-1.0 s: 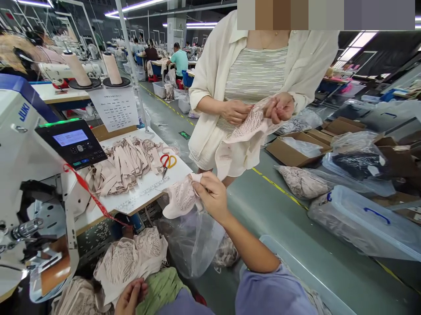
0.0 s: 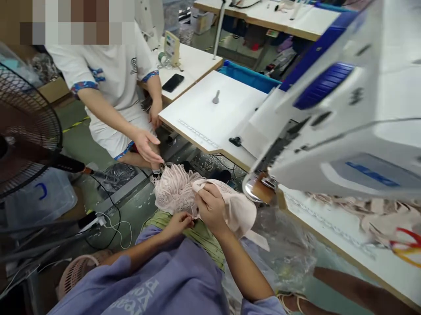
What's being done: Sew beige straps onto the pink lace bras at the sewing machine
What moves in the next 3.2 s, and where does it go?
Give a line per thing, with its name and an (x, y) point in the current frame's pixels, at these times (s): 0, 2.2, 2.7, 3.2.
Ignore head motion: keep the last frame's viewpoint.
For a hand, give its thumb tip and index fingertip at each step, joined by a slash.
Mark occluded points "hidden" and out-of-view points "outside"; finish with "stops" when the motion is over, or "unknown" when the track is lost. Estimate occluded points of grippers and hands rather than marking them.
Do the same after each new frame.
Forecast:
pink lace bra: (234, 207) (146, 134) stops
left hand: (195, 218)/(194, 222) (169, 200)/(169, 198) (177, 189)/(177, 186) (167, 201)/(166, 205)
right hand: (197, 192)/(191, 195) (180, 176)/(184, 176) unknown

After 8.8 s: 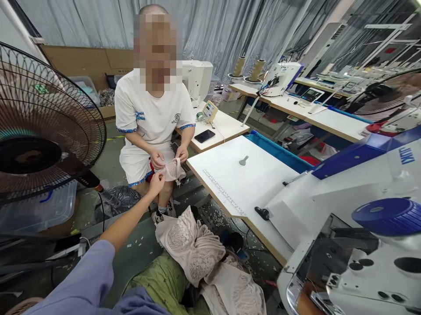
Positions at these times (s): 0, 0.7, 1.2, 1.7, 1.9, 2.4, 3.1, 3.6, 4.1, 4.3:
pink lace bra: (172, 170) (169, 191) hidden outside outside outside outside outside outside outside
left hand: (166, 175)/(164, 173) (174, 170)/(172, 175) unknown

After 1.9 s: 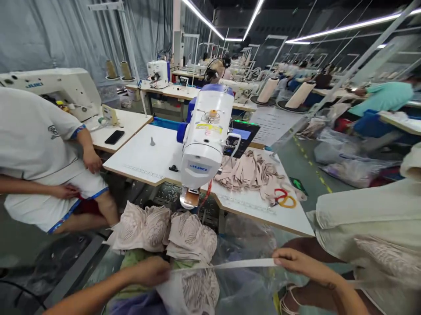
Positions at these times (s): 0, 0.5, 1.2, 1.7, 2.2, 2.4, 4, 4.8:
pink lace bra: (191, 287) (190, 250) (186, 240) (185, 254) (194, 255) (189, 257) (189, 241) (181, 259)
left hand: (164, 281)/(161, 282) (154, 220)/(151, 214) (184, 237)/(186, 226) unknown
right hand: (271, 258)/(274, 268) (279, 230)/(282, 230) (188, 240)/(188, 239) (181, 241)/(182, 235) (188, 238)/(190, 239) (186, 242)/(188, 245) (239, 160)/(243, 158) (189, 249)/(190, 251)

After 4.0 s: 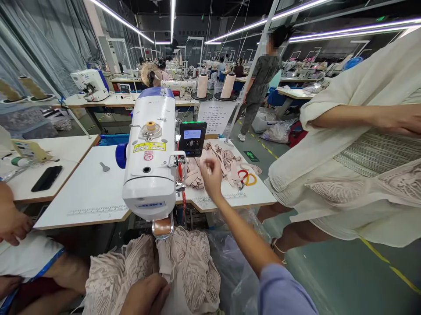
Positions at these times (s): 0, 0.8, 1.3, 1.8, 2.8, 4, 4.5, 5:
pink lace bra: (179, 284) outside outside (172, 312) (174, 284) (177, 289) (180, 283) (182, 278)
left hand: (167, 286)/(163, 299) (163, 304)/(169, 294) (163, 310)/(169, 307) (166, 292)/(167, 292) (163, 270)/(165, 272) (171, 275)/(174, 274) unknown
right hand: (200, 166)/(204, 162) (180, 303)/(183, 302) outside (167, 310)/(164, 314) (175, 263)/(174, 265) (175, 280)/(174, 283) unknown

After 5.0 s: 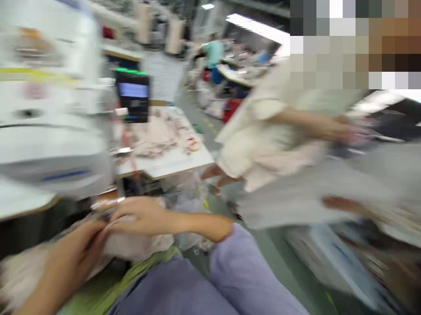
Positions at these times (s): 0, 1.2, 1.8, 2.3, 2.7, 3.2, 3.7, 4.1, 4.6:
pink lace bra: (132, 243) (114, 234) (118, 232) (125, 222) (126, 219) (127, 216) (124, 218) (117, 222) (104, 279)
left hand: (122, 218)/(121, 223) (86, 222)/(105, 207) (94, 224)/(107, 207) (97, 222)/(105, 208) (97, 221)/(105, 206) (100, 224)/(106, 207) (100, 221)/(105, 208) (92, 220)/(90, 214) (76, 251)/(87, 255)
right hand: (101, 231)/(101, 232) (114, 208)/(108, 203) (120, 210)/(118, 195) (119, 196)/(114, 198) (118, 195)/(118, 198) (118, 193)/(115, 198) (117, 194)/(107, 193) (118, 196)/(115, 185) (98, 270)/(103, 271)

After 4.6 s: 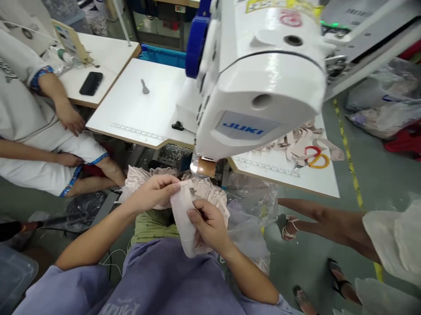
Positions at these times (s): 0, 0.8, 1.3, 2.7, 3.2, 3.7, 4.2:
pink lace bra: (187, 219) (177, 212) (184, 211) (200, 218) (192, 218) stops
red and yellow scissors: (314, 158) (314, 158) (314, 158) (252, 224) (205, 213) (210, 222) (203, 216)
left hand: (180, 185)/(181, 192) (173, 187)/(176, 190) (185, 189)/(184, 194) (191, 188)/(191, 195) (189, 195)/(191, 202) (188, 191)/(186, 200) (188, 191)/(187, 200)
right hand: (187, 209)/(186, 212) (178, 199)/(177, 196) (184, 194)/(180, 190) (257, 229)/(260, 217) (206, 220)/(205, 206) (211, 231)/(210, 213) (202, 221)/(201, 207)

